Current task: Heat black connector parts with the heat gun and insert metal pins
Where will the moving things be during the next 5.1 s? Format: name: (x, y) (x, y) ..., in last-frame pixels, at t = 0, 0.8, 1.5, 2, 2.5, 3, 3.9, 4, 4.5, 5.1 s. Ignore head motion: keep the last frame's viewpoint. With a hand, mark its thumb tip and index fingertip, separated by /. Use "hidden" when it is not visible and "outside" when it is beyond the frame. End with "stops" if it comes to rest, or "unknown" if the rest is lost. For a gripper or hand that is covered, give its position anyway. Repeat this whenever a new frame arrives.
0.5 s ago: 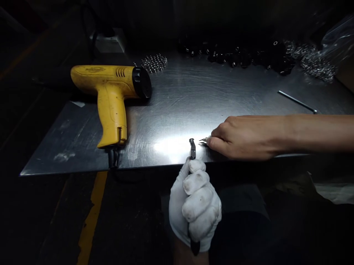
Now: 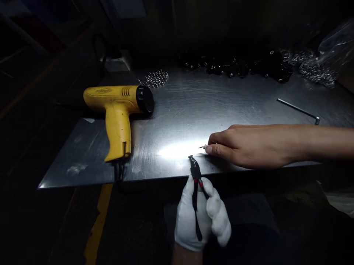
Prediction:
black and red cutting pliers: (197, 177) (201, 168) (200, 172) (200, 172) (202, 172) (201, 171) (201, 170) (199, 174) (200, 178) (213, 193)
beige-handled pliers: (207, 148) (211, 153) (227, 163) (226, 164) (227, 163) (227, 164) (212, 159) (212, 159) (218, 157) (229, 172)
small metal pin: (191, 158) (200, 154) (206, 160) (207, 160) (208, 160) (207, 160) (206, 159) (205, 160) (204, 161) (208, 169)
left hand: (192, 176)/(208, 191) (204, 176)/(212, 186) (202, 185)/(190, 191) (201, 187)/(189, 195) (204, 184)/(196, 200) (204, 185)/(191, 199) (202, 182)/(194, 196) (204, 185)/(199, 198) (208, 184)/(204, 206) (209, 188)/(226, 194)
right hand: (207, 152)/(219, 160) (225, 159)/(235, 173) (218, 158)/(235, 177) (219, 154)/(232, 179) (220, 154)/(232, 179) (217, 156)/(232, 181) (214, 160)/(233, 179) (212, 159)/(234, 178) (219, 158)/(240, 173) (239, 180)/(261, 200)

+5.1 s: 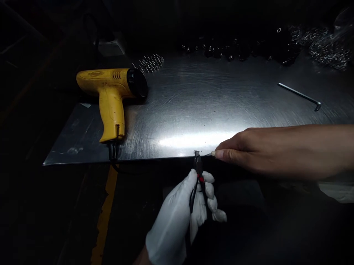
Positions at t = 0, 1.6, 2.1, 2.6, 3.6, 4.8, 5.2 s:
black and red cutting pliers: (200, 174) (204, 168) (204, 166) (202, 168) (201, 167) (196, 167) (196, 167)
beige-handled pliers: (214, 153) (207, 146) (205, 147) (203, 147) (202, 147) (207, 145) (207, 146)
left hand: (196, 169)/(213, 176) (200, 163)/(220, 173) (201, 163)/(220, 176) (201, 163)/(219, 178) (195, 168)/(212, 173) (195, 167)/(203, 175) (194, 168)/(202, 176)
right hand: (221, 159)/(242, 179) (209, 148)/(235, 161) unknown

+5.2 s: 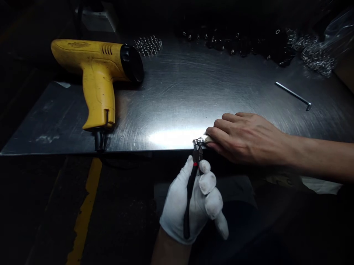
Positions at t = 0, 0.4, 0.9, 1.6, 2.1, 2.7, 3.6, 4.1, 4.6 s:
black and red cutting pliers: (197, 160) (196, 160) (196, 160) (197, 162) (195, 164) (194, 163) (195, 164) (198, 166) (201, 167)
beige-handled pliers: (207, 138) (207, 138) (207, 139) (208, 139) (213, 138) (207, 141) (207, 138) (205, 136) (217, 126)
left hand: (193, 161)/(204, 169) (192, 161)/(205, 169) (192, 162)/(201, 172) (192, 162)/(200, 178) (190, 162)/(204, 177) (190, 162)/(199, 178) (190, 162)/(201, 177) (194, 158)/(208, 175) (199, 160)/(209, 176)
right hand: (210, 144)/(214, 138) (210, 143)/(216, 139) (210, 145)/(214, 140) (212, 146)/(209, 137) (215, 146)/(208, 135) (211, 147)/(207, 139) (212, 146)/(208, 139) (209, 143)/(206, 138) (219, 135)/(211, 129)

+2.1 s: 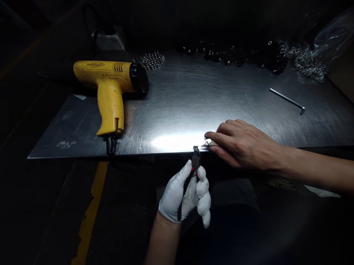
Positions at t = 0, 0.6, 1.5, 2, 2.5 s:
beige-handled pliers: (211, 142) (205, 145) (205, 142) (203, 140) (213, 131)
left hand: (190, 164)/(203, 178) (190, 165)/(198, 178) (190, 164)/(200, 178) (193, 160)/(206, 176) (197, 162)/(208, 177)
right hand: (212, 149)/(207, 139) (209, 150)/(205, 143) (209, 149)/(207, 143) (206, 147)/(205, 141) (214, 139)/(208, 134)

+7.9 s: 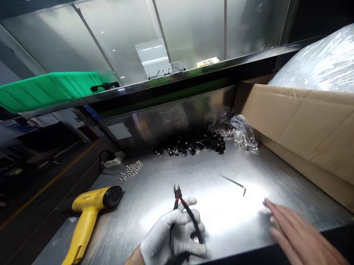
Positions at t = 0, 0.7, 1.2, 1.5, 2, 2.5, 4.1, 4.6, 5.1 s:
black and red cutting pliers: (179, 199) (129, 218) (117, 240) (159, 174) (186, 152) (188, 151) (173, 235) (155, 245) (149, 254)
black connector part: hidden hidden hidden hidden hidden hidden (187, 224) (177, 233) (170, 239)
left hand: (187, 219)/(193, 202) (137, 232)/(146, 214) (136, 256)/(140, 237) (159, 192)/(158, 183) (185, 158)/(179, 152) (185, 153)/(180, 148) (162, 257)/(161, 258) outside outside
right hand: (273, 234)/(265, 207) (257, 200)/(259, 188) (258, 202)/(258, 188) (254, 201)/(253, 187) (254, 202)/(251, 186) (254, 205)/(251, 187) (195, 234)/(183, 219) (187, 241)/(170, 227) (182, 247)/(162, 238)

